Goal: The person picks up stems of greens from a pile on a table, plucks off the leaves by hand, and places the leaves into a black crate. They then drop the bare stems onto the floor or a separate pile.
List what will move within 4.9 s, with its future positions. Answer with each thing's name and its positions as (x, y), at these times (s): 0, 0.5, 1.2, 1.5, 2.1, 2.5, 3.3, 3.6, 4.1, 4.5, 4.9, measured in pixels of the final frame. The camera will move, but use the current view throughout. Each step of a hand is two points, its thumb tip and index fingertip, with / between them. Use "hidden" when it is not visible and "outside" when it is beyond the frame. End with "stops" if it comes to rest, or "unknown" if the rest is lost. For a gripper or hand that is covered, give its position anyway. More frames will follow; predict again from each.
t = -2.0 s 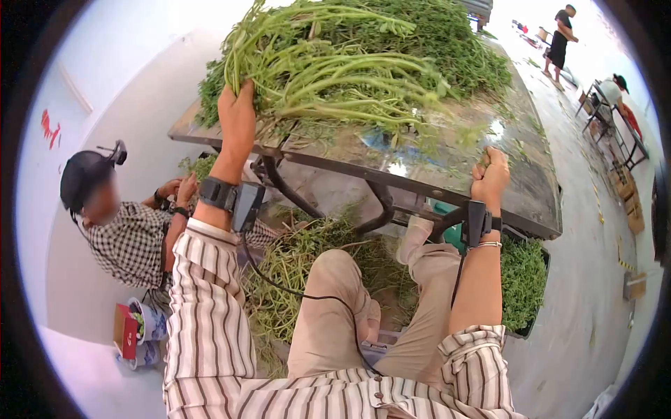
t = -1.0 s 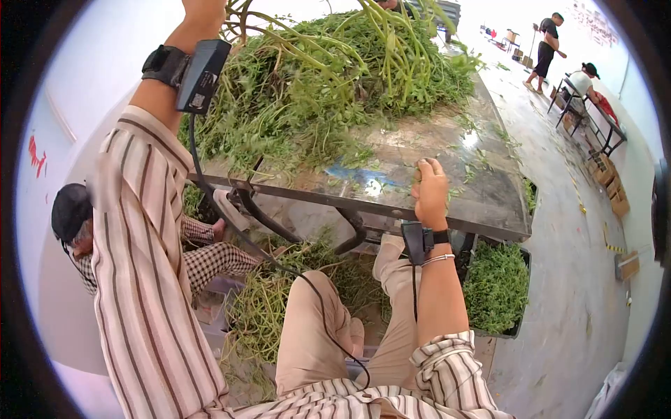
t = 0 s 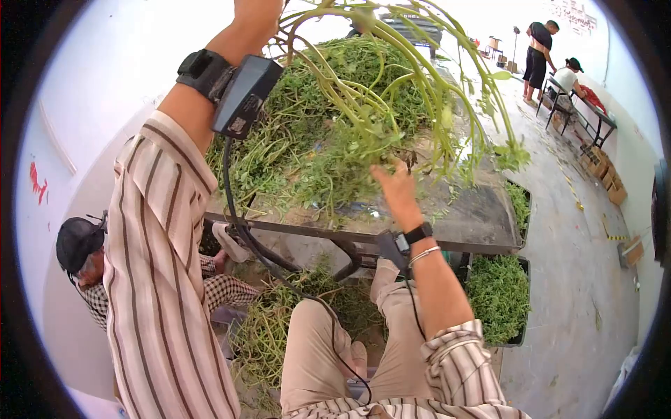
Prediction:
large bunch of long green stems: (372, 68) (320, 93) (322, 105) (335, 123) (323, 108) (313, 99) (312, 95) (315, 93) (301, 100) stops
left hand: outside (244, 82)/(250, 81) (245, 106)/(253, 107) (245, 107)/(250, 110) (255, 100)/(256, 107) (258, 100)/(262, 107) (286, 137)/(290, 102) (295, 136)/(292, 101) (286, 131)/(282, 110) (283, 131)/(278, 116) (286, 135)/(279, 124)
right hand: (378, 172)/(390, 155) (430, 118)/(443, 103) (507, 201)/(509, 191) (545, 261)/(545, 258) (538, 254)/(546, 247) (342, 148)/(338, 124) (301, 138)/(304, 123) (301, 136)/(306, 123) (326, 149)/(321, 139) (335, 161)/(335, 152) (330, 157)/(334, 150)

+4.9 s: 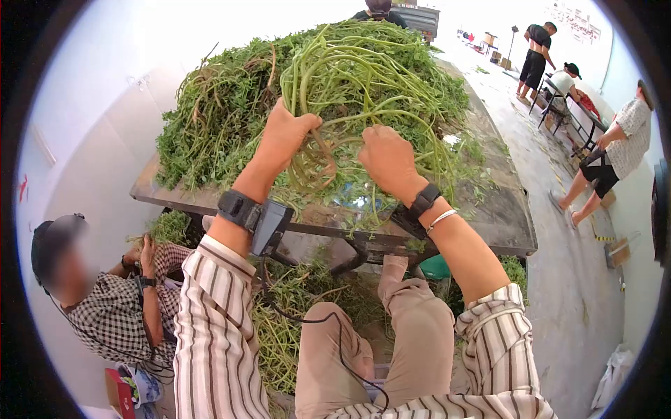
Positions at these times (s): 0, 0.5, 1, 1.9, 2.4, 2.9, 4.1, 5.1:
large bunch of long green stems: (338, 82) (335, 84) (349, 81) (369, 90) (369, 91) (365, 100) (365, 98) (353, 96)
left hand: (318, 119)/(307, 105) (324, 120)/(313, 108) (332, 123)/(322, 108) (354, 131)/(336, 113) (350, 132)/(341, 116) (344, 140)/(332, 123) (348, 146)/(338, 126) (345, 150)/(333, 129)
right hand: (365, 148)/(368, 140) (357, 125)/(361, 124) (382, 124)/(389, 135) (395, 121)/(400, 126) (405, 137)/(409, 137) (400, 146)/(405, 146) (386, 148)/(387, 139) (399, 111)/(402, 116)

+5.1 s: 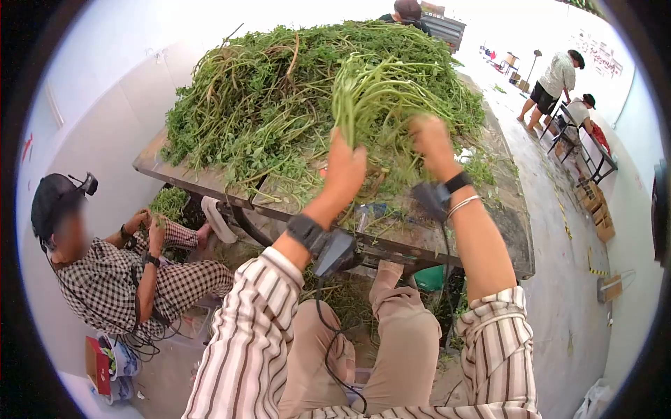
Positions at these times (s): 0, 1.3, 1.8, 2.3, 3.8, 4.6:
large bunch of long green stems: (372, 96) (147, 285) (231, 310) (258, 317) hidden hidden
small branching leafy green stalk: (419, 147) (428, 143) (427, 149) (425, 156) (455, 144) (485, 162)
left hand: (358, 149)/(349, 127) (159, 345)/(142, 331) (239, 359)/(225, 344) (253, 359)/(248, 350) (361, 238)/(366, 216) (363, 187)/(358, 169)
right hand: (417, 118)/(419, 123) (439, 129)/(440, 123) (438, 136)/(440, 131) (437, 140)/(437, 134) (479, 90)/(479, 79) (516, 126)/(515, 122)

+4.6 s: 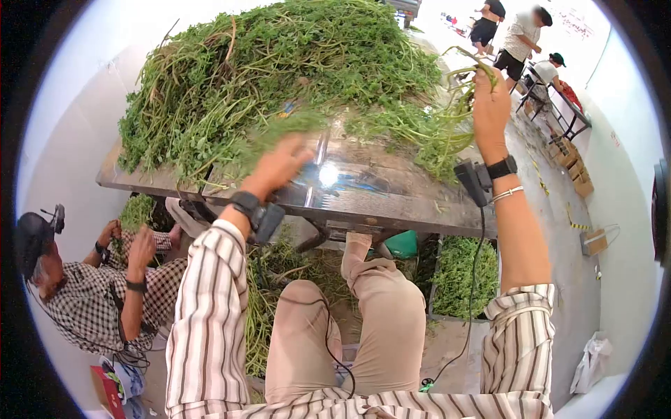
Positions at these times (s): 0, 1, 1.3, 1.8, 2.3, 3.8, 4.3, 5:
small branching leafy green stalk: (446, 115) (372, 139) (363, 147) (376, 146) (373, 137) (360, 101) (353, 85) (374, 133)
left hand: (310, 160)/(303, 141) (314, 181)/(319, 143) (344, 187)/(345, 169) (361, 195)/(354, 186) (361, 182)/(350, 178) (284, 91)/(295, 104) (265, 79)/(280, 94) (311, 135)/(320, 149)
right hand: (480, 71)/(479, 67) (328, 174)/(327, 143) (401, 132)/(400, 118) (419, 155)/(415, 148) (392, 157)/(387, 161) (370, 168)/(373, 179) (338, 172)/(331, 175) (355, 143)/(339, 164)

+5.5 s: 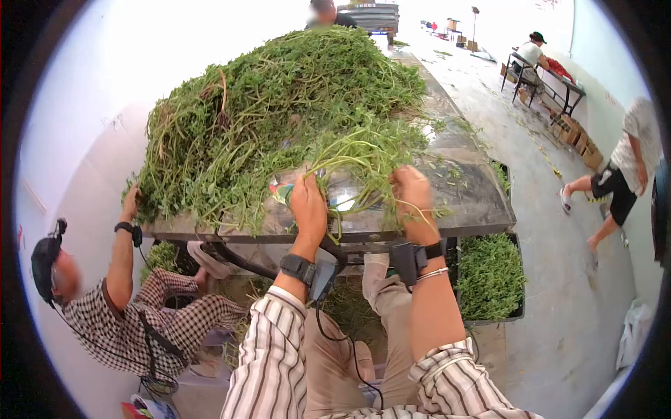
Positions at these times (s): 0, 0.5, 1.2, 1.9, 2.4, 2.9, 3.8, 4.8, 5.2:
small branching leafy green stalk: (365, 162) (355, 167) (356, 167) (370, 175) (370, 175) (361, 164) (368, 174) (365, 180) (364, 181)
left hand: (311, 176)/(319, 180) (310, 176)/(314, 179) (312, 179)/(313, 180) (327, 181)/(324, 184) (334, 184)/(328, 182) (317, 178)/(324, 186) (323, 180)/(328, 188) (331, 183)/(330, 188) (331, 183)/(331, 186)
right hand: (397, 166)/(387, 174) (400, 170)/(400, 167) (392, 182)/(388, 183) (427, 171)/(421, 178) (436, 164)/(426, 166) (421, 162)/(414, 164) (384, 178)/(385, 172) (379, 177)/(378, 154) (384, 179)/(386, 165)

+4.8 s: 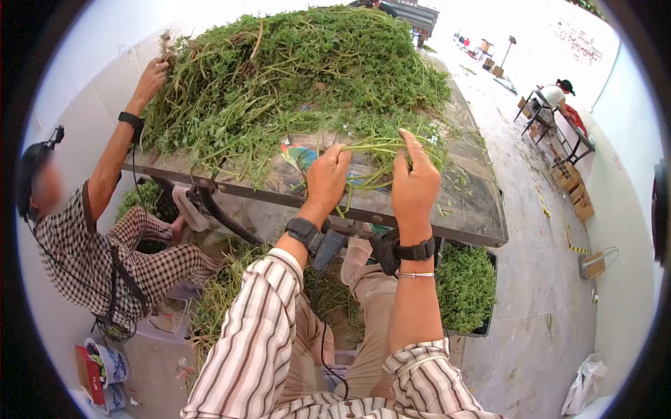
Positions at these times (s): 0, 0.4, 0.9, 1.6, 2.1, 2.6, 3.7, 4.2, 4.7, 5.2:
left hand: (347, 151)/(343, 156) (347, 151)/(345, 155) (345, 149)/(343, 153) (341, 146)/(342, 152) (340, 148)/(339, 153) (339, 147)/(337, 155) (334, 146)/(336, 154) (336, 145)/(336, 154) (346, 150)/(342, 157) (351, 152)/(344, 158)
right hand: (401, 154)/(405, 133) (401, 159)/(405, 147) (397, 155)/(397, 146) (374, 158)/(370, 154) (395, 167)/(397, 160) (404, 171)/(403, 162) (407, 164)/(401, 157) (414, 161)/(413, 158) (428, 163)/(429, 158) (434, 161)/(435, 157)

